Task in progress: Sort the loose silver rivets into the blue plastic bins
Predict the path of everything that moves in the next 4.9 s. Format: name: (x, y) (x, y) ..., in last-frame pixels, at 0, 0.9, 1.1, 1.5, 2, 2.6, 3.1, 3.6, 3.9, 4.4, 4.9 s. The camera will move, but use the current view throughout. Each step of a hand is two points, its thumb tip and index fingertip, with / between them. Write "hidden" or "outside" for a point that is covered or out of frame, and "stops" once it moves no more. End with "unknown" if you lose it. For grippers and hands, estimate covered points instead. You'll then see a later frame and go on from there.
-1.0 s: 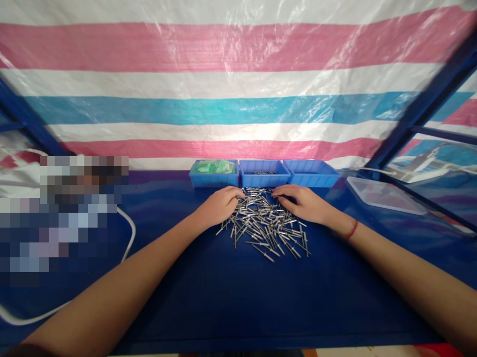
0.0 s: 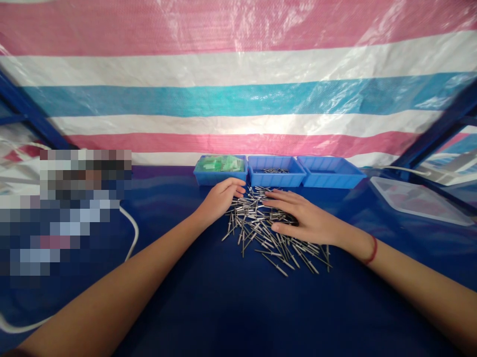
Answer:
pile of silver rivets: (268, 230) (283, 229) (282, 228) (281, 228) (281, 218) (279, 208) (277, 209) (287, 215) stops
silver rivet: hidden hidden hidden hidden hidden hidden hidden (279, 207) (280, 209) (274, 209) (331, 154)
left hand: (233, 189)/(244, 186) (249, 203)/(260, 197) (249, 201)/(260, 193) (263, 215)/(263, 196) (268, 221)/(263, 195) (273, 213)/(275, 200) (269, 212)/(270, 202) (274, 213)/(276, 212) (277, 216)/(276, 213) (275, 214)/(273, 212) (252, 191)/(255, 185)
right hand: (274, 227)/(263, 204) (310, 240)/(293, 195) (312, 265)/(291, 204) (305, 269)/(286, 207) (302, 245)/(294, 209) (277, 214)/(270, 204) (285, 203)/(281, 206) (284, 212)/(283, 211) (286, 213)/(285, 211) (286, 213)/(282, 212) (334, 165)/(329, 171)

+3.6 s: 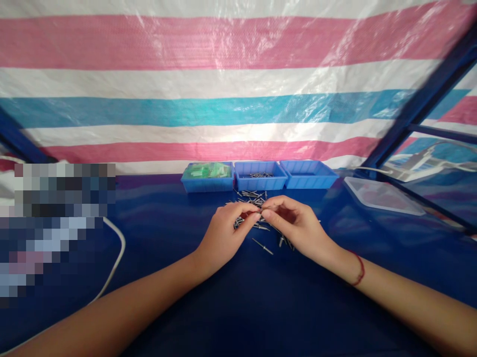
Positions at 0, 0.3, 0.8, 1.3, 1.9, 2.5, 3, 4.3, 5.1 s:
silver rivet: (260, 209) (261, 211) (255, 212) (305, 159) hidden hidden hidden hidden hidden
left hand: (256, 215)/(258, 214) (259, 218)/(258, 215) (256, 216)/(255, 214) (235, 196)/(238, 190) (222, 207)/(227, 207) (229, 211)/(232, 217) (246, 208)/(254, 203) (254, 212)/(254, 209) (265, 241)/(263, 240)
right hand: (263, 213)/(263, 212) (264, 214)/(264, 212) (265, 214)/(262, 213) (308, 169)/(305, 174) (299, 180)/(296, 180) (280, 199)/(277, 203) (264, 217)/(261, 216) (271, 211)/(269, 212) (313, 170)/(316, 164)

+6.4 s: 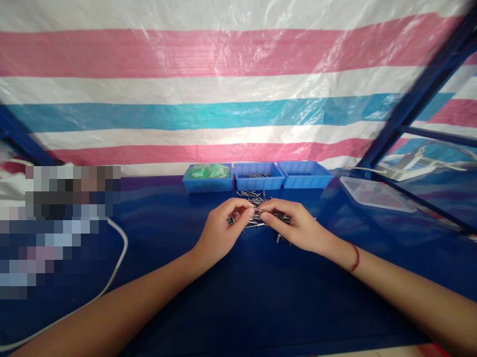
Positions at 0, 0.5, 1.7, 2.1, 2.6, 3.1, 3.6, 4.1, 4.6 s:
left hand: (251, 212)/(252, 210) (251, 212)/(252, 212) (248, 218)/(250, 219) (252, 213)/(255, 211) (259, 221)/(260, 219) (257, 219)/(259, 218) (254, 216)/(253, 211) (254, 228)/(257, 230) (253, 225)/(252, 227)
right hand: (261, 216)/(256, 219) (266, 211)/(264, 211) (283, 189)/(280, 189) (262, 218)/(260, 215) (265, 214)/(264, 216) (265, 215)/(264, 216) (266, 209)/(263, 214) (310, 167)/(305, 175) (274, 200)/(272, 208)

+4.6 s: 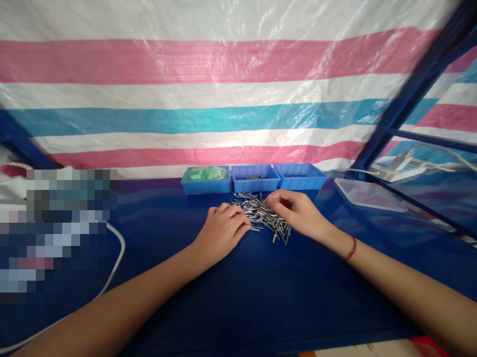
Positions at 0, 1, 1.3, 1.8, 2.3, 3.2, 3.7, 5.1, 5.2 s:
left hand: (249, 226)/(248, 227) (245, 216)/(247, 219) (246, 215)/(249, 218) (253, 222)/(253, 216) (250, 217)/(249, 216) (251, 226)/(250, 228) (250, 218)/(250, 210) (249, 217)/(252, 218) (248, 214)/(250, 212)
right hand: (269, 201)/(267, 208) (262, 220)/(255, 218) (257, 221)/(254, 217) (258, 217)/(256, 217) (257, 218)/(254, 221) (284, 183)/(283, 191) (258, 219)/(254, 222) (262, 214)/(264, 218) (264, 209)/(266, 215)

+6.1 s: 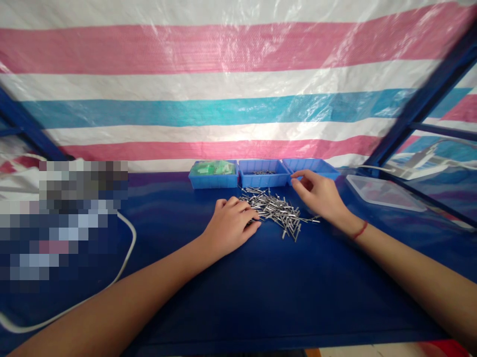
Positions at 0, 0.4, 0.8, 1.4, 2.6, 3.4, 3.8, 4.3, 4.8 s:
left hand: (261, 222)/(258, 222) (258, 221)/(258, 222) (256, 222)/(257, 224) (262, 213)/(262, 207) (260, 211)/(262, 205) (254, 221)/(255, 222) (259, 213)/(259, 216) stops
right hand: (293, 181)/(292, 180) (277, 203)/(275, 209) (275, 210)/(274, 216) (267, 218)/(265, 222) (276, 203)/(274, 205) (288, 186)/(284, 185) (272, 213)/(269, 213) (268, 214)/(265, 214) (272, 210)/(267, 212)

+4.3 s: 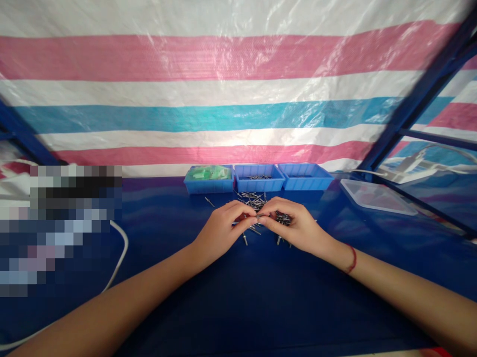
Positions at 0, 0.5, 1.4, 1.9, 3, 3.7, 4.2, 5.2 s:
silver rivet: (258, 215) (259, 214) (305, 167) hidden hidden hidden hidden hidden
silver rivet: (209, 202) (209, 202) (208, 201) (239, 203) (254, 215) (303, 177) hidden hidden
silver rivet: hidden hidden (220, 233) (220, 233) (220, 233) (220, 233) (222, 234) (259, 217)
left hand: (255, 219)/(255, 220) (254, 219)/(254, 221) (202, 199)/(212, 200) (236, 204)/(237, 206) (255, 217)/(254, 216) (218, 212)/(224, 216) (218, 231)/(218, 236) (257, 215)/(256, 216)
right hand: (262, 221)/(259, 220) (265, 216)/(261, 218) (307, 170)/(302, 175) (271, 203)/(269, 202) (266, 218)/(260, 217) (305, 168)/(301, 177) (284, 185)/(280, 195) (258, 221)/(258, 232)

